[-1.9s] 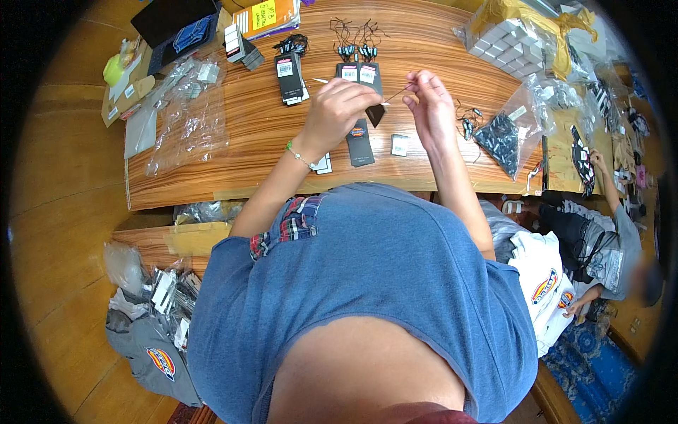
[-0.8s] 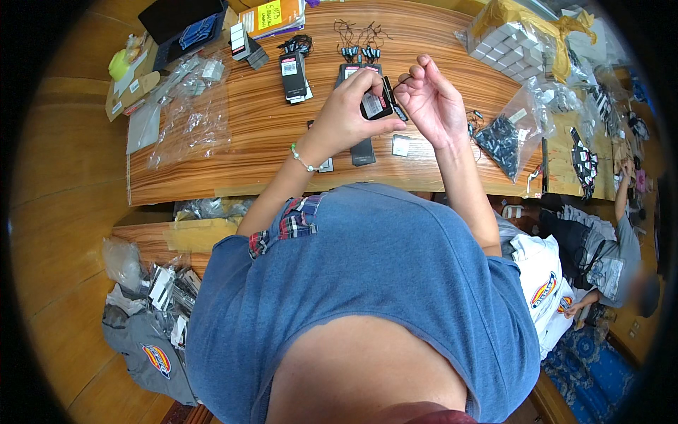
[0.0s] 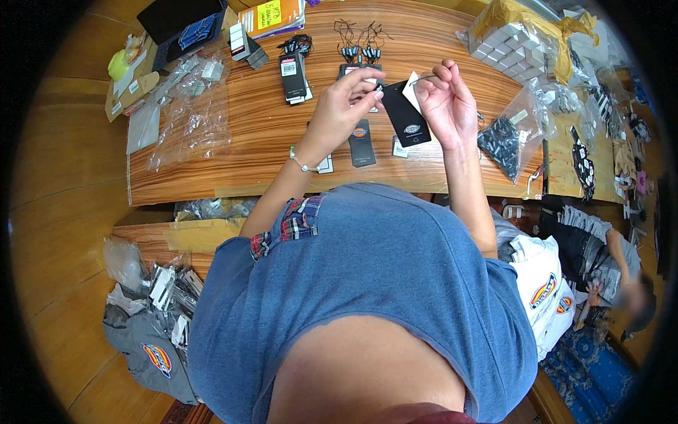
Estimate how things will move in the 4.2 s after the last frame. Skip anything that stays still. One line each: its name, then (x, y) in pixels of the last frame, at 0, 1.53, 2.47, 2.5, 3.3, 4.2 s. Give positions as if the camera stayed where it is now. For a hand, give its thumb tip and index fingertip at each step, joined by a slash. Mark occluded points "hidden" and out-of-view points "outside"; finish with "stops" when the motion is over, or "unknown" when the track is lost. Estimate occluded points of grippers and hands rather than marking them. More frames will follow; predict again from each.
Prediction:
black hang tag set with string: (406, 113) (375, 112) (395, 113) (395, 113) (375, 126) (361, 105)
left hand: (381, 95)/(388, 78) (371, 79)/(373, 71) (381, 85)/(382, 78) (382, 85)/(382, 78) (380, 93)/(380, 91) (369, 112)/(360, 84)
right hand: (459, 68)/(453, 64) (402, 92)/(407, 77) (399, 97)/(407, 83) (399, 97)/(406, 82) (388, 102)/(394, 89) (394, 67)/(380, 73)

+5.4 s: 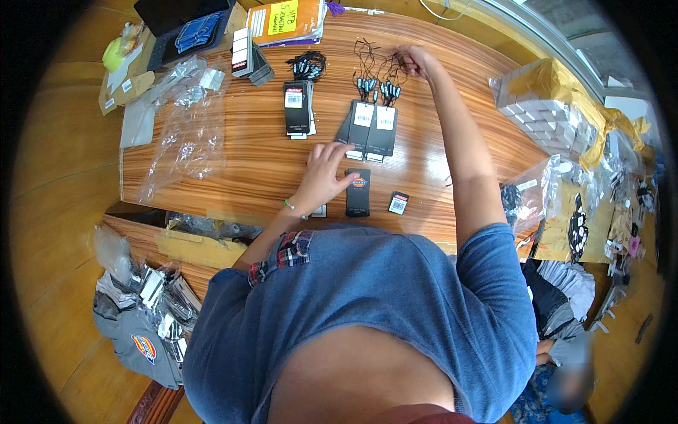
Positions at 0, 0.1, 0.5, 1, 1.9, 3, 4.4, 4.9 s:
black logo hang tag: (358, 192) (358, 192) (358, 192) (353, 187) (397, 210) (358, 208) (342, 175) (351, 193)
small barcode tag: (398, 202) (398, 202) (398, 202) (401, 202) (402, 205) (359, 212) (339, 179) (351, 191)
black string with plastic seal: hidden hidden hidden hidden (472, 188) (408, 191) (381, 200) (370, 198)
left hand: (359, 177)/(351, 146) (357, 190)/(350, 156) (356, 195)/(355, 166) (354, 177)/(355, 165) (397, 194)/(400, 187) (363, 192)/(371, 186) (340, 161)/(339, 147) (358, 172)/(358, 161)
right hand: (396, 47)/(395, 52) (409, 46)/(405, 48) (401, 194)/(407, 183) (402, 197)/(411, 190) (477, 194)/(479, 194) (465, 220)/(470, 192) (375, 175)/(375, 167) (373, 169)/(376, 173)

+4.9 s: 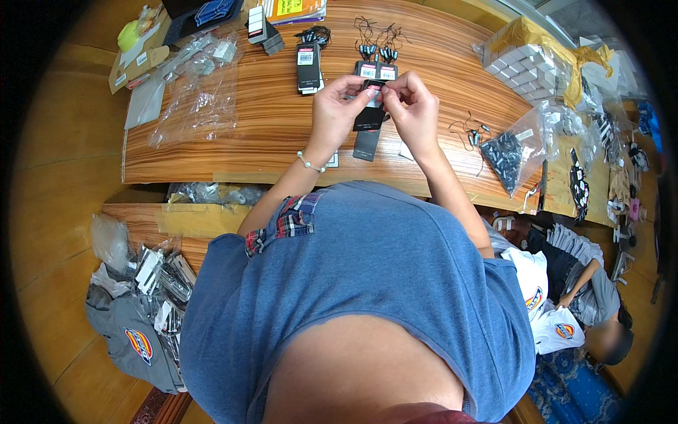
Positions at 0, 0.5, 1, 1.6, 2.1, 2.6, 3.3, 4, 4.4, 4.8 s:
black logo hang tag: (370, 108) (372, 112) (373, 104) (378, 94) (377, 93) (378, 92) (363, 86) (368, 126) (372, 123) (368, 114)
small barcode tag: (372, 95) (376, 99) hidden hidden hidden hidden (368, 74) hidden hidden hidden
black string with plastic seal: (387, 117) hidden hidden (386, 112) (389, 120) (391, 101) (394, 74) hidden hidden hidden
white label strip tag: (333, 160) (333, 160) (333, 160) (333, 160) (333, 160) (333, 160) (333, 160) (344, 121) (352, 114) (359, 101)
left hand: (374, 92)/(373, 84) (379, 96)/(379, 87) (378, 96)/(379, 87) (376, 94)/(380, 88) (378, 93)/(380, 84) (372, 91)/(380, 83) (341, 109)/(338, 87) (342, 107)/(338, 99) (364, 103)/(365, 93) (369, 101)/(370, 92)
right hand: (387, 89)/(390, 92) (390, 90)/(392, 94) (387, 90)/(390, 93) (388, 92)/(395, 73) (389, 91)/(393, 77) (390, 90)/(384, 89) (414, 70)/(408, 66) (370, 104)/(370, 91) (378, 98)/(381, 85) (378, 95)/(382, 81)

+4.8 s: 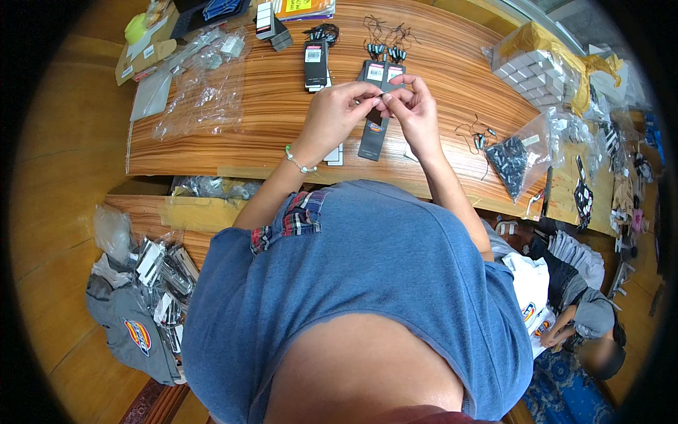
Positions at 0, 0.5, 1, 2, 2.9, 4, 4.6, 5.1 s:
black logo hang tag: (375, 114) (374, 124) (397, 105) (384, 124) (386, 121) hidden (377, 127) (366, 127)
small barcode tag: hidden hidden hidden (386, 113) hidden hidden (381, 114) (372, 115)
black string with plastic seal: hidden hidden (410, 92) (416, 75) (391, 104) (391, 121) (392, 87) (401, 84)
white label strip tag: (366, 101) (387, 101) (380, 81) (368, 121) hidden hidden hidden hidden
left hand: (376, 101)/(377, 92) (376, 100)/(383, 97) (368, 92)/(365, 93) (391, 98)/(382, 94) (389, 96)/(382, 93) (392, 121)/(381, 120) (374, 97)/(368, 87) (378, 100)/(382, 98)
right hand: (385, 95)/(390, 82) (402, 83)/(393, 85) (433, 68)/(425, 69) (447, 63)/(437, 60) (393, 99)/(399, 82) (389, 122)/(393, 107) (398, 83)/(386, 85) (405, 76)/(399, 77)

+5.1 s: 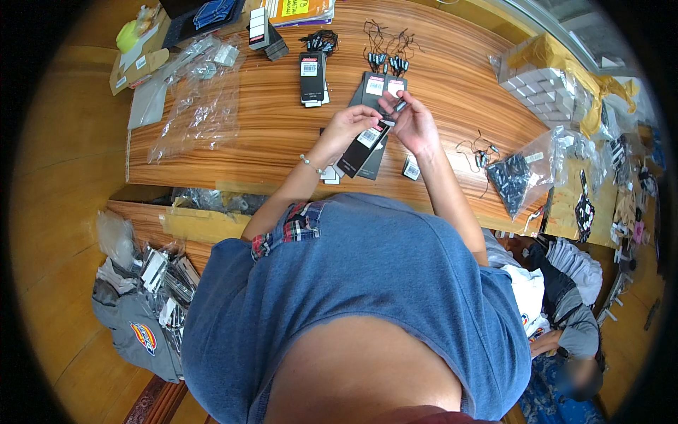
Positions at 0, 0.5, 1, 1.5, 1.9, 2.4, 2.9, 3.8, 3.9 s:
black logo hang tag: (363, 147) (369, 107) (369, 97) stops
small barcode tag: (370, 135) (371, 96) (371, 88) stops
black string with plastic seal: (399, 107) (386, 57) (375, 60) stops
black logo hang tag: (371, 165) (371, 165) (371, 165) (371, 165) (371, 165) (393, 155) (407, 170) (414, 167) (414, 167)
small barcode tag: (411, 167) (411, 167) (411, 167) (411, 167) (412, 171) (403, 171) (424, 168) stops
left hand: (376, 119)/(380, 117) (372, 88)/(378, 81) (368, 102)/(367, 88) (371, 160)/(376, 134) (370, 161)/(372, 132) (393, 159)/(398, 148) (414, 157)/(415, 151) (423, 162)/(423, 156) (422, 163)/(423, 157)
right hand: (406, 92)/(399, 93) (405, 36)/(396, 40) (379, 33)/(380, 32) (394, 26)/(396, 18) (413, 166)/(423, 158) (404, 163)/(412, 157) (423, 159)/(430, 154) (475, 157)/(479, 158) (476, 158)/(480, 158)

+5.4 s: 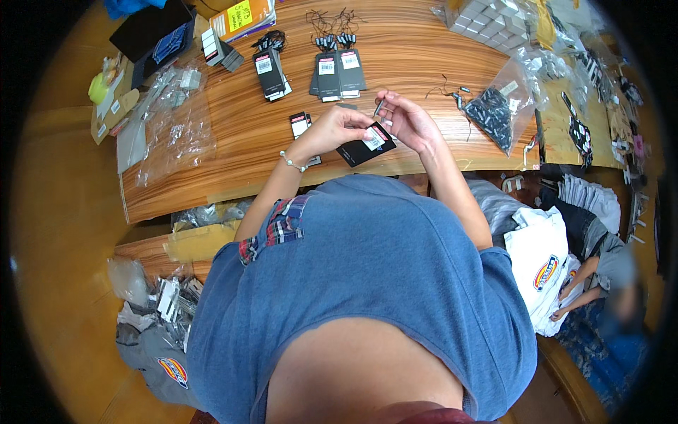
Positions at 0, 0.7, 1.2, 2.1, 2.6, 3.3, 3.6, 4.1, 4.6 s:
black logo hang tag: (366, 145) (344, 114) (345, 95) (352, 98) (355, 103) (359, 89) (359, 87) (364, 84) (347, 109)
small barcode tag: (374, 137) (344, 104) (343, 88) (354, 86) (361, 94) hidden hidden hidden (341, 108)
black string with plastic seal: (379, 107) (391, 84) (363, 106) hidden hidden (362, 119) (364, 113) (367, 102) (371, 90)
left hand: (372, 137)/(378, 129) (343, 106)/(343, 95) (342, 88)/(338, 76) (355, 91)/(353, 79) (362, 95)/(363, 86) (363, 91)/(369, 81) (361, 90)/(364, 80) (351, 90)/(362, 83) (330, 111)/(329, 94)
right hand: (392, 94)/(381, 95) (396, 72)/(381, 76) (366, 88)/(364, 88) (366, 80)/(370, 79) (375, 86)/(383, 82) (378, 81)/(377, 69) (373, 85)/(373, 68) (375, 80)/(369, 79) (390, 59)/(381, 60)

